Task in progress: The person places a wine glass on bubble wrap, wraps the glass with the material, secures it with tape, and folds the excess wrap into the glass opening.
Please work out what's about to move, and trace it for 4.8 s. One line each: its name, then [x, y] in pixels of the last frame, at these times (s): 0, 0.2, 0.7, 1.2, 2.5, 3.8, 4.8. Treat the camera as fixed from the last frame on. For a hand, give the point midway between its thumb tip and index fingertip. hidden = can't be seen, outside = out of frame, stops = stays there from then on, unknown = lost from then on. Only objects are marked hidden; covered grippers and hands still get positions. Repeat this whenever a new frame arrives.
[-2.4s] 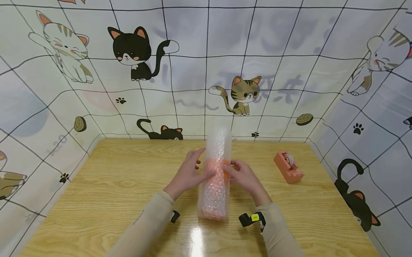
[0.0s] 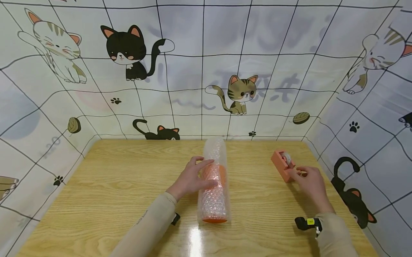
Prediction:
piece of clear tape: hidden hidden hidden hidden [293, 178] [263, 177] [226, 171]
right hand: [296, 170] [294, 171] [294, 172] [300, 168] [297, 180] [265, 179] [227, 174]

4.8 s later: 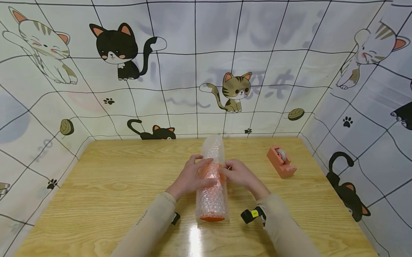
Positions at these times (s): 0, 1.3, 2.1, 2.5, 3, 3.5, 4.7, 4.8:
orange glass in bubble wrap: [212, 182] [212, 182] [212, 183] [212, 182] [211, 182] [210, 182] [211, 168] [211, 167]
left hand: [218, 170] [217, 170] [216, 170] [216, 170] [215, 170] [213, 170] [209, 156] [209, 156]
right hand: [223, 173] [223, 174] [223, 176] [224, 176] [225, 178] [223, 175] [223, 159] [224, 158]

